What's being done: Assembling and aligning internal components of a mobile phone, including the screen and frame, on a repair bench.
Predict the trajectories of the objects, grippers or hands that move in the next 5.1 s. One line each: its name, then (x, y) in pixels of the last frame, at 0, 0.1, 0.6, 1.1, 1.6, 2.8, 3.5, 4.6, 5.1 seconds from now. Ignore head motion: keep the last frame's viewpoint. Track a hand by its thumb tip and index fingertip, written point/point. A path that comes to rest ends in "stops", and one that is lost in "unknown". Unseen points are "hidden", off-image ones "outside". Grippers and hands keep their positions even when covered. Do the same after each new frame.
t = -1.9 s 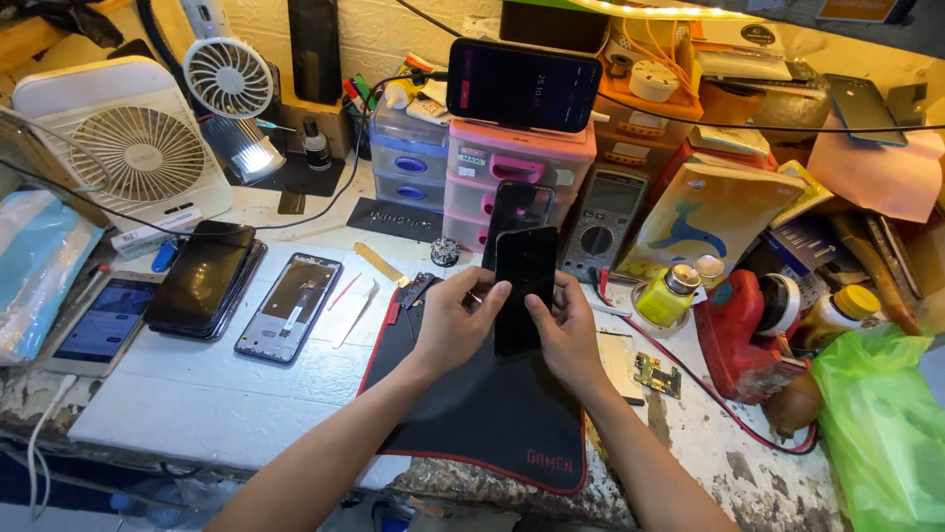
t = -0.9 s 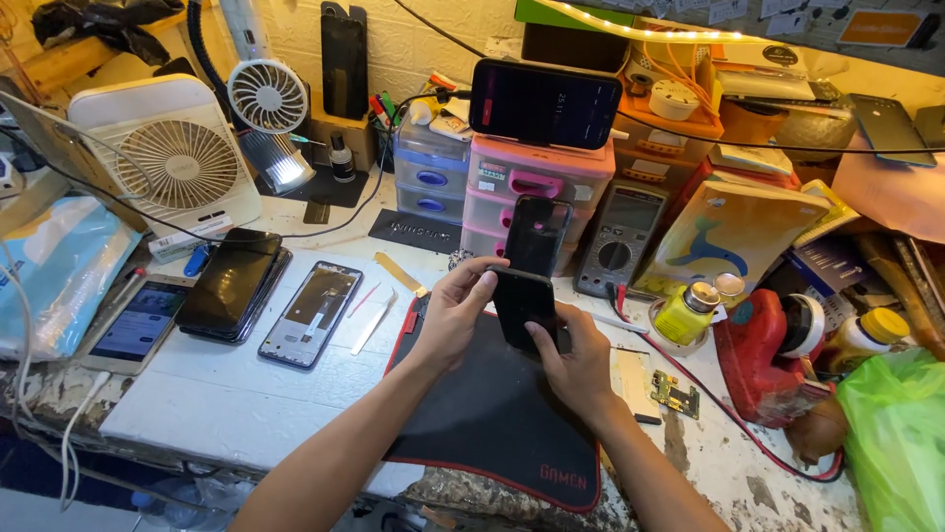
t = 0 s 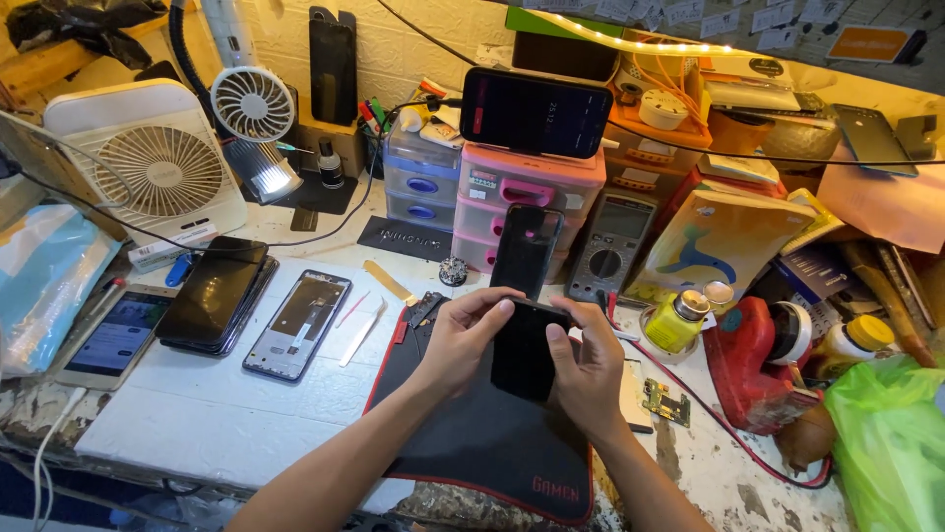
phone screen and frame assembly: (527, 347) (530, 352) (527, 356) (434, 329) (488, 298) (470, 298) stops
left hand: (512, 305)/(521, 294) (517, 312)/(527, 298) (516, 310)/(532, 307) (411, 257)/(412, 233) (414, 252)/(464, 249) (476, 280)/(467, 265) (471, 280)/(464, 261) (472, 286)/(455, 254) (471, 286)/(457, 255)
right hand: (551, 325)/(552, 297) (556, 323)/(552, 309) (561, 325)/(556, 312) (517, 342)/(522, 304) (503, 341)/(497, 323) (504, 348)/(485, 331) stops

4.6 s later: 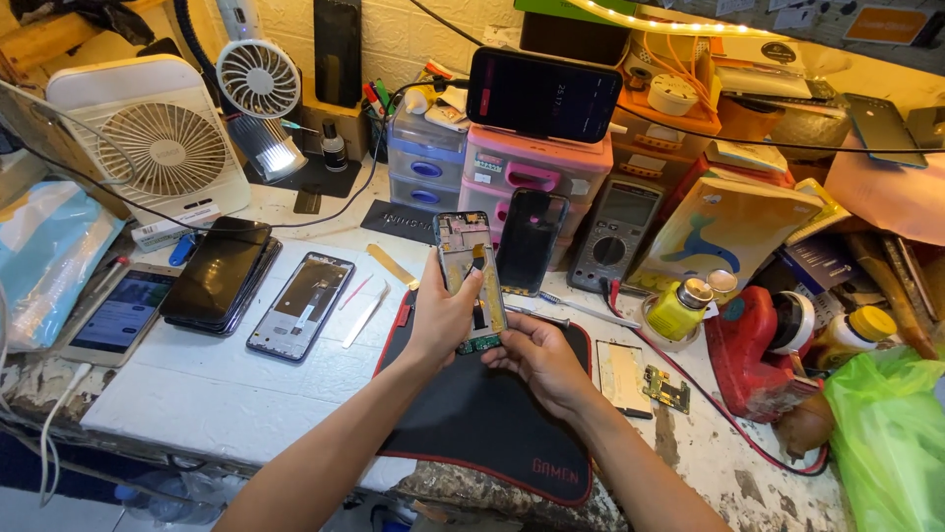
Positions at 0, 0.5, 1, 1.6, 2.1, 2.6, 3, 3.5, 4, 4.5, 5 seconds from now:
phone screen and frame assembly: (471, 282) (472, 281) (472, 280) (473, 277) (476, 277) (475, 277) (473, 276) (468, 276) (473, 279) (473, 278) (511, 331)
left hand: (475, 271)/(459, 239) (475, 270)/(461, 240) (477, 268)/(462, 239) (480, 269)/(464, 232) (483, 273)/(468, 235) (482, 271)/(468, 236) (480, 269)/(467, 236) (472, 265)/(454, 237) (479, 270)/(457, 236) (472, 266)/(459, 233) (512, 289)/(521, 283)
right hand: (503, 336)/(486, 318) (503, 335)/(490, 314) (503, 336)/(492, 312) (505, 339)/(492, 314) (501, 339)/(491, 311) (500, 339)/(491, 310) (503, 337)/(493, 308) (506, 343)/(492, 308) (502, 336)/(495, 315) (503, 336)/(493, 315) (551, 300)/(537, 326)

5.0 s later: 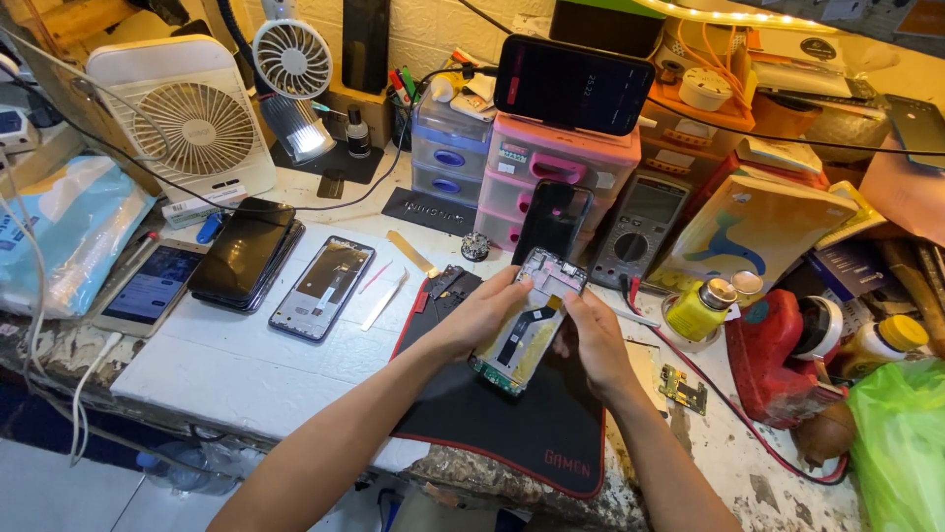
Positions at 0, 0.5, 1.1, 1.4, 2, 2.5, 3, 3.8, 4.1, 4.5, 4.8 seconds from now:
phone screen and frame assembly: (529, 321) (595, 279) (543, 268) (518, 299) (495, 290) (499, 292) (498, 294) (510, 300) stops
small phone circuit board: (682, 389) (682, 389) (682, 389) (682, 389) hidden hidden (690, 397) (664, 382) stops
left hand: (532, 279)/(540, 274) (471, 308)/(467, 309) (510, 278)/(494, 226) (496, 278)/(493, 235) (475, 253)/(487, 250) (494, 263)/(497, 256) (498, 272)/(498, 254) (509, 286)/(504, 255) (512, 286)/(506, 256) (519, 296)/(519, 262) (513, 296)/(518, 255)
right hand: (571, 291)/(555, 317) (649, 278)/(634, 282) (552, 314)/(567, 277) (578, 289)/(551, 297) (642, 332)/(647, 331) (646, 402)/(640, 341) (628, 384)/(641, 341) (542, 319)/(518, 283) (543, 323)/(531, 281) (550, 329)/(531, 276) (546, 339)/(514, 295)

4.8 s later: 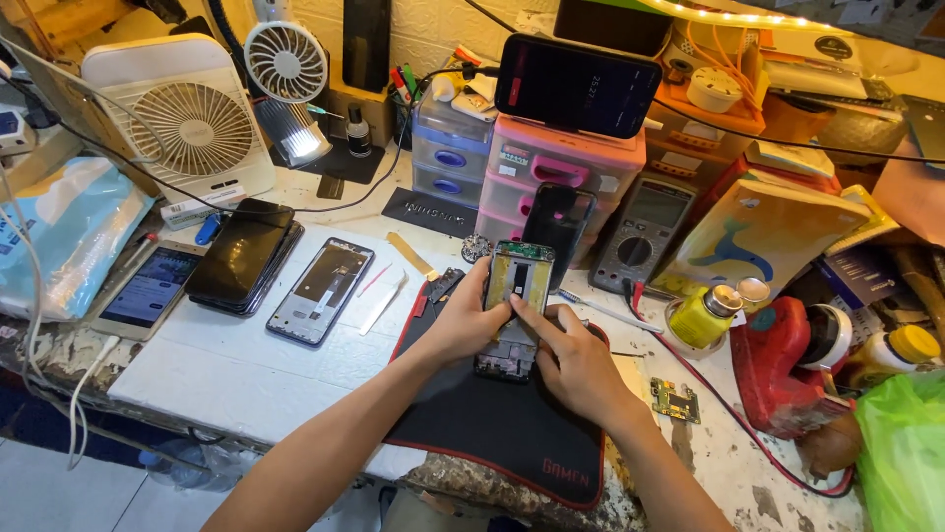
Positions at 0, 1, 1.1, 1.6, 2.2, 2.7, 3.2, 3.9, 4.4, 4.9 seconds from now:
phone screen and frame assembly: (514, 312) (535, 335) (545, 297) (533, 305) (504, 288) (502, 290) (475, 268) (477, 267) (502, 273) (492, 255)
flat phone battery: (631, 384) (631, 384) (631, 384) (631, 384) (623, 393) (605, 387) (560, 336) (561, 360) (563, 319) (606, 296)
left hand: (511, 303)/(517, 261) (501, 272)/(533, 282) (451, 229)/(517, 248) (525, 308)/(517, 251) (514, 295)/(498, 248) (510, 295)/(493, 252) (487, 274)/(461, 233) (478, 261)/(460, 228) (492, 300)/(483, 231) (482, 283)/(459, 222)
right hand: (545, 347)/(512, 302) (576, 319)/(574, 293) (589, 311)/(597, 287) (520, 321)/(531, 313) (602, 408)/(622, 336) (585, 395)/(604, 348) (580, 342)/(577, 333) (557, 350)/(553, 336) (568, 311)/(568, 287) (644, 287)/(580, 270)

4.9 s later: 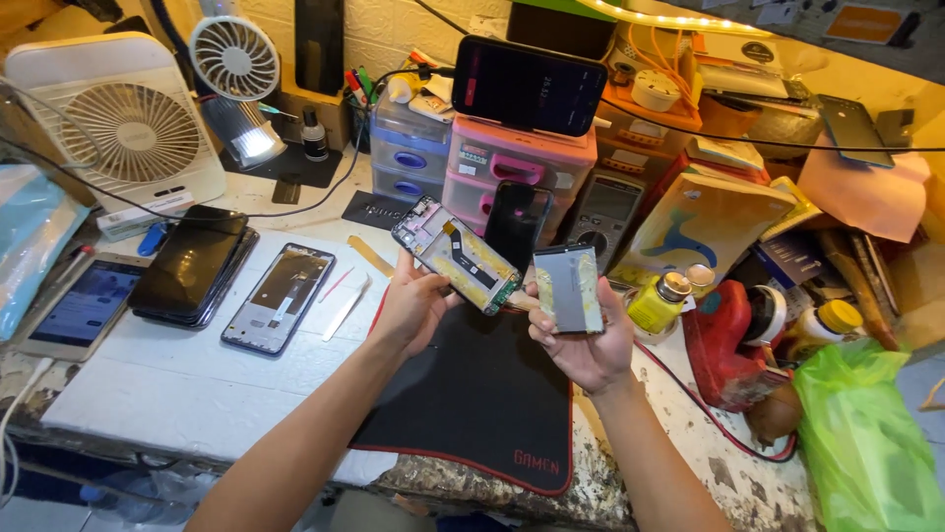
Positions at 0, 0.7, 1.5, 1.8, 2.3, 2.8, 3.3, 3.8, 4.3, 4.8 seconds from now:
phone screen and frame assembly: (456, 256) (472, 259) (477, 263) (480, 264) (485, 266) (473, 264) stops
flat phone battery: (569, 290) (578, 278) (521, 301) (518, 299) (515, 297) (498, 291) (499, 285) (493, 286) stops
left hand: (447, 283)/(422, 223) (460, 288)/(439, 228) (460, 281)/(446, 231) (466, 285)/(449, 231) (479, 291)/(465, 244) (458, 277)/(432, 227) (455, 271)/(431, 224) (463, 276)/(434, 228) (458, 272)/(438, 233) (455, 266)/(449, 237)
right hand: (603, 278)/(543, 266) (613, 273)/(573, 257) (499, 325)/(505, 291) (496, 323)/(504, 289) (496, 321)/(503, 287) (524, 317)/(525, 268) (523, 311)/(527, 268) (518, 314)/(523, 271) (517, 310)/(525, 277) (514, 307)/(524, 282)

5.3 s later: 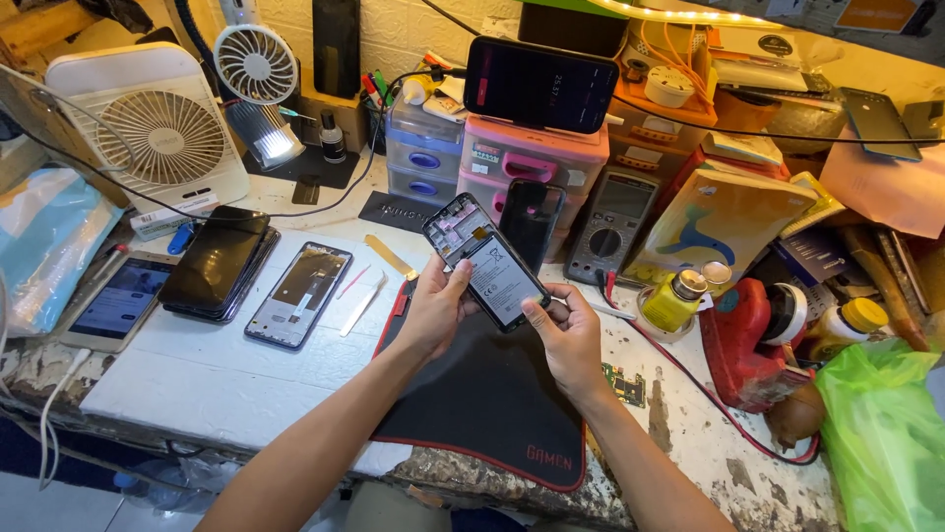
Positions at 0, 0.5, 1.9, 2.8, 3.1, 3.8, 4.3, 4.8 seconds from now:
phone screen and frame assembly: (486, 263) (488, 264) (492, 274) (508, 306) (517, 309) (511, 289) (498, 270) (487, 263)
flat phone battery: (499, 281) (499, 280) (503, 290) (505, 322) (512, 326) (514, 304) (503, 285) (493, 277)
left hand: (464, 263)/(467, 241) (462, 260)/(470, 243) (466, 265)/(479, 251) (488, 275)/(508, 268) (500, 286)/(518, 276) (493, 281)/(505, 264) (485, 278)/(485, 246) (480, 272)/(474, 243)
right hand: (521, 301)/(533, 284) (519, 301)/(533, 289) (527, 293)/(515, 294) (540, 288)/(522, 305) (529, 293)/(518, 311) (555, 285)/(528, 290) (528, 299)/(510, 301) (561, 282)/(525, 283)

